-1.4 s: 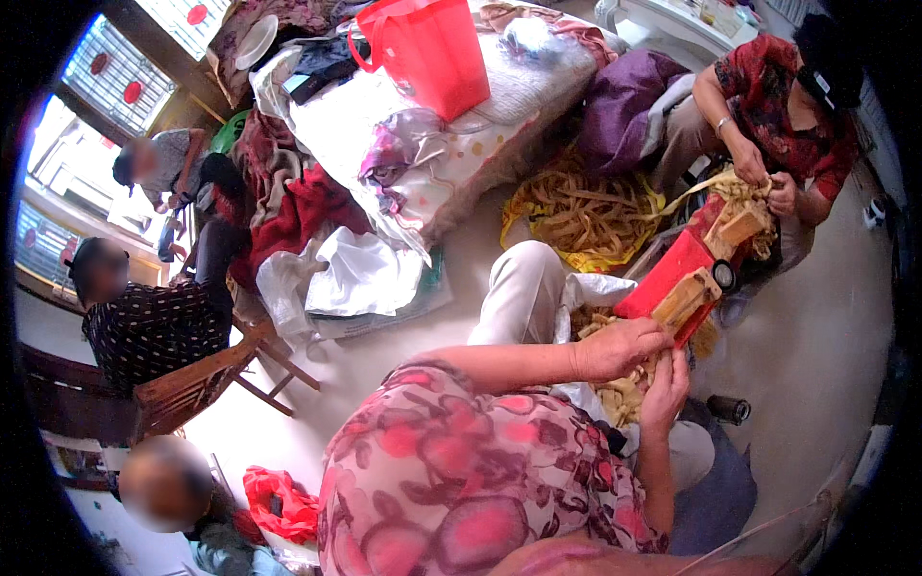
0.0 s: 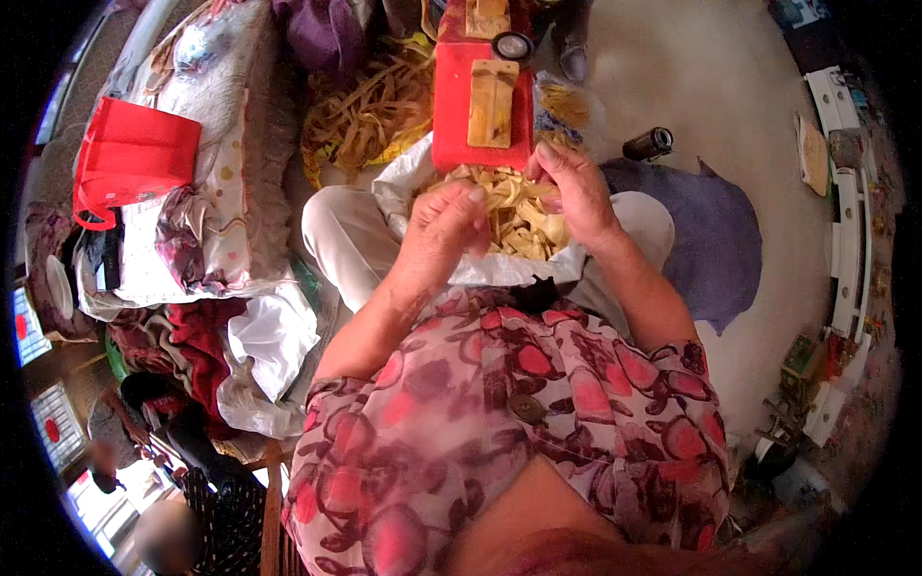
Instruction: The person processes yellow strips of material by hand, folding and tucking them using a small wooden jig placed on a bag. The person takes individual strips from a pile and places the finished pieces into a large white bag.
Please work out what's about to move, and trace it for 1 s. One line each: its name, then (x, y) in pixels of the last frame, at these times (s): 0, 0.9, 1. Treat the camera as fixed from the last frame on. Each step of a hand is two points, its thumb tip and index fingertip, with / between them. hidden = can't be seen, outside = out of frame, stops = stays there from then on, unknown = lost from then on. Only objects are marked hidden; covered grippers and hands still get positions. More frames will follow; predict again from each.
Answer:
folded yellow strip: (539, 189) (481, 153) (481, 147)
left hand: (475, 189)/(474, 222) (466, 153)/(473, 140) (468, 148)/(475, 137)
right hand: (542, 151)/(532, 177) (495, 169)/(499, 181) (502, 157)/(505, 171)

